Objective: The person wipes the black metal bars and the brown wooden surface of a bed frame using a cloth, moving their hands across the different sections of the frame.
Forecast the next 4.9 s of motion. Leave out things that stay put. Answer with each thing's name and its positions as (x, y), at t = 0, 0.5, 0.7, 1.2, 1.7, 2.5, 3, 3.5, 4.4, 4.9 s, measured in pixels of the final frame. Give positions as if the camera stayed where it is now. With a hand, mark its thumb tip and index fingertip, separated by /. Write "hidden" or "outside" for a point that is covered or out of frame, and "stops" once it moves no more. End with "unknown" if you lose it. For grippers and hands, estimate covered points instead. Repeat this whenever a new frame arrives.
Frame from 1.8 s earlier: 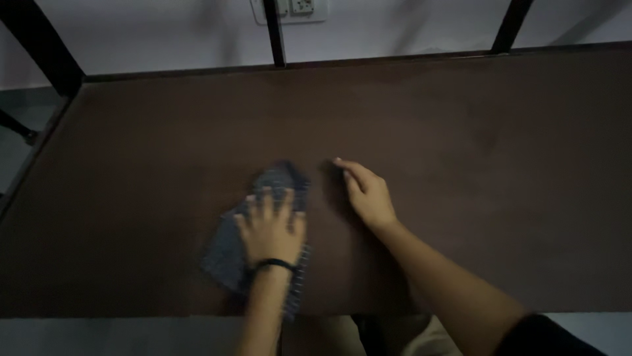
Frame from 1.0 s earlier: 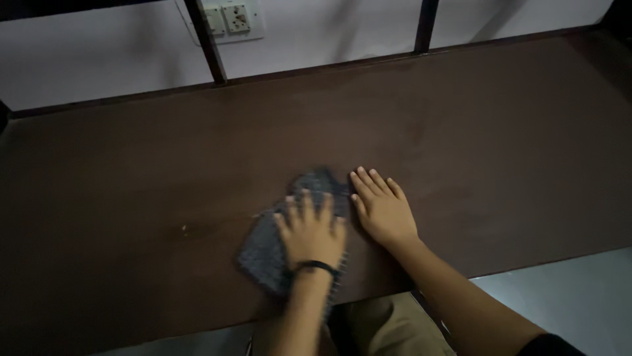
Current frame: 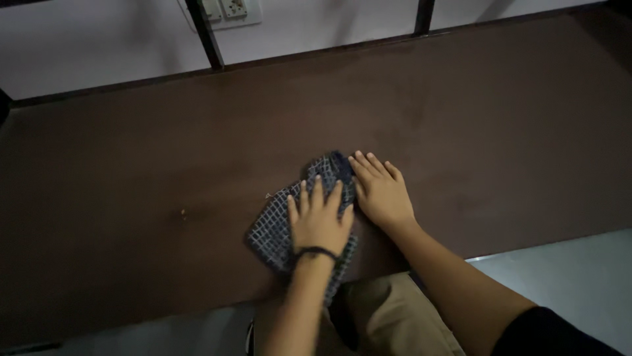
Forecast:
dark blue checked cloth: (308, 222) (281, 213) (307, 221) (221, 249) (180, 264) (191, 264) (163, 260) (122, 261) (124, 285) (164, 277)
left hand: (350, 206)/(337, 181) (316, 189)/(298, 167) (346, 198)/(329, 176) (250, 215)/(227, 200) (206, 232)/(185, 216) (224, 242)/(206, 221) (188, 227)/(166, 218) (141, 243)/(114, 237) (142, 248)/(113, 244) (187, 256)/(164, 243)
right hand: (354, 179)/(352, 157) (356, 177)/(355, 156) (357, 178)/(354, 157) (316, 200)/(306, 190) (260, 220)/(250, 204) (247, 222)/(240, 207) (210, 226)/(199, 210) (209, 231)/(195, 216) stops

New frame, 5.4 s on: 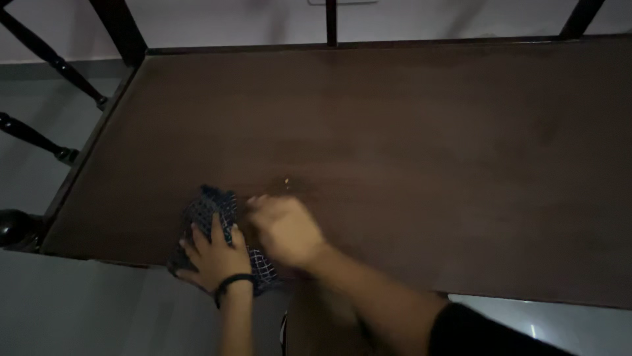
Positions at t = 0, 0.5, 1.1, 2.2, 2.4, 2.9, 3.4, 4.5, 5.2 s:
dark blue checked cloth: (217, 242) (181, 252) (211, 246) (203, 242) (209, 231) (244, 190) (276, 160) (257, 185) (308, 217)
left hand: (235, 228)/(213, 218) (190, 232)/(170, 227) (229, 234)/(210, 226) (224, 219)/(208, 205) (243, 209)/(232, 191) (272, 194)/(281, 167) (287, 185)/(298, 162) (207, 199)/(217, 175) (240, 225)/(248, 195)
right hand: (265, 229)/(255, 216) (251, 242)/(239, 222) (248, 239)/(238, 221) (264, 229)/(249, 205) (276, 217)/(268, 191) (269, 201)/(270, 175) (245, 217)/(248, 189) (258, 199)/(279, 171) (313, 231)/(318, 211)

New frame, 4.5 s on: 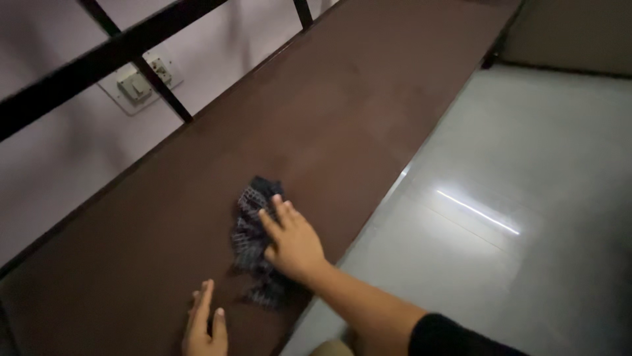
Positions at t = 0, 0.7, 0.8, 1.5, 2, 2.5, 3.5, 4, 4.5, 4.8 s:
dark blue checked cloth: (259, 237) (322, 209) (335, 201) (369, 176) (393, 147) (391, 172) (390, 184) (405, 158) (383, 178) (389, 169)
left hand: (221, 307)/(209, 280) (282, 275)/(262, 249) (286, 274)/(267, 247) (363, 218)/(352, 180) (373, 213)/(361, 174) (360, 204)/(354, 173) (363, 212)/(359, 177) (370, 212)/(368, 180) (371, 207)/(368, 174) (374, 206)/(371, 173)
right hand: (270, 247)/(264, 211) (336, 212)/(324, 197) (346, 200)/(341, 184) (372, 184)/(399, 159) (395, 141)/(437, 127) (394, 182)/(401, 161) (386, 179)/(403, 184) (397, 141)/(430, 141) (378, 164)/(407, 172) (385, 151)/(413, 163)

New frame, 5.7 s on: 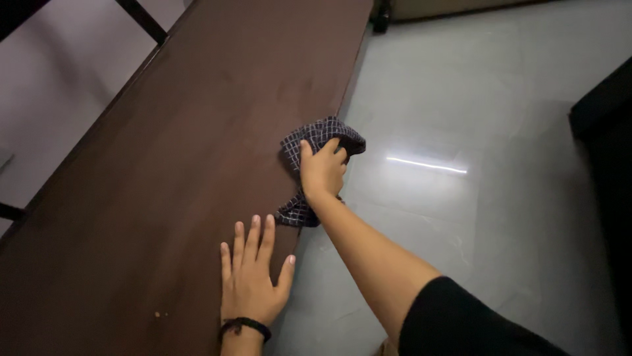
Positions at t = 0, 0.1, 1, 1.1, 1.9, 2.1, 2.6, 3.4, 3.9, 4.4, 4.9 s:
dark blue checked cloth: (316, 163) (315, 167) (306, 181) (310, 168) (300, 213) (291, 228) (247, 273) (235, 286) outside (191, 343) outside
left hand: (290, 258)/(267, 216) (292, 259)/(266, 217) (290, 259)/(269, 218) (289, 259)/(268, 217) (280, 263)/(255, 223) (262, 276)/(246, 243) (289, 289)/(262, 253) (287, 298)/(248, 259) outside/(207, 337) (180, 330)/(158, 305) outside/(167, 339)
right hand: (303, 141)/(339, 138) (301, 152)/(337, 143) (291, 155)/(335, 157) (295, 143)/(336, 146) (278, 216)/(299, 191) (268, 257)/(271, 224) (259, 226)/(254, 208) (249, 255)/(246, 241) (227, 294)/(225, 268) (215, 304)/(223, 261) (200, 339)/(179, 304)

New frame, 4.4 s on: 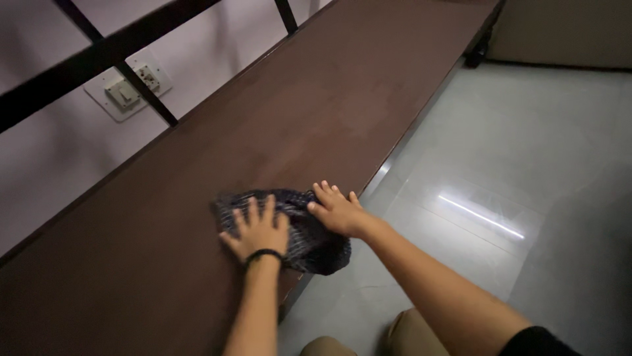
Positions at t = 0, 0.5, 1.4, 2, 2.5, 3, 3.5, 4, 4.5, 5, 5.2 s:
dark blue checked cloth: (282, 229) (267, 241) (274, 234) (248, 289) (237, 315) (229, 324) outside (225, 321) outside outside outside
left hand: (281, 215)/(267, 197) (280, 241)/(264, 223) (277, 230)/(272, 205) (278, 298)/(255, 272) (276, 315)/(237, 272) (259, 337)/(222, 292) outside/(187, 319) (245, 310)/(226, 275) outside outside outside
right hand: (310, 205)/(317, 184) (293, 226)/(283, 199) (291, 220)/(289, 202) (292, 273)/(264, 248) (268, 271)/(268, 256) (259, 292)/(261, 254) (252, 289)/(251, 265) (245, 296)/(249, 266) outside/(187, 322) outside/(165, 349) outside/(163, 351)

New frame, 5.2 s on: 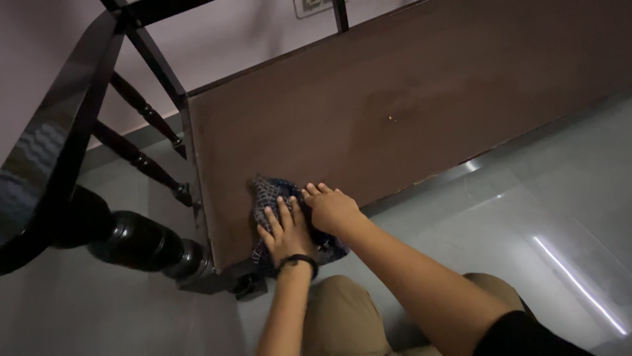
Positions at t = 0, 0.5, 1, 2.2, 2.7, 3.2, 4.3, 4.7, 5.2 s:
dark blue checked cloth: (290, 225) (279, 222) (269, 221) (227, 235) (220, 261) outside outside outside (6, 274)
left hand: (310, 240)/(292, 197) (300, 230)/(270, 176) (277, 237)/(279, 203) (237, 238)/(225, 214) (232, 295)/(227, 263) outside/(117, 355) outside outside outside
right hand: (318, 211)/(304, 189) (299, 203)/(299, 195) (305, 212)/(303, 185) (265, 238)/(253, 215) (263, 257)/(238, 240) (184, 289)/(180, 284) outside outside outside

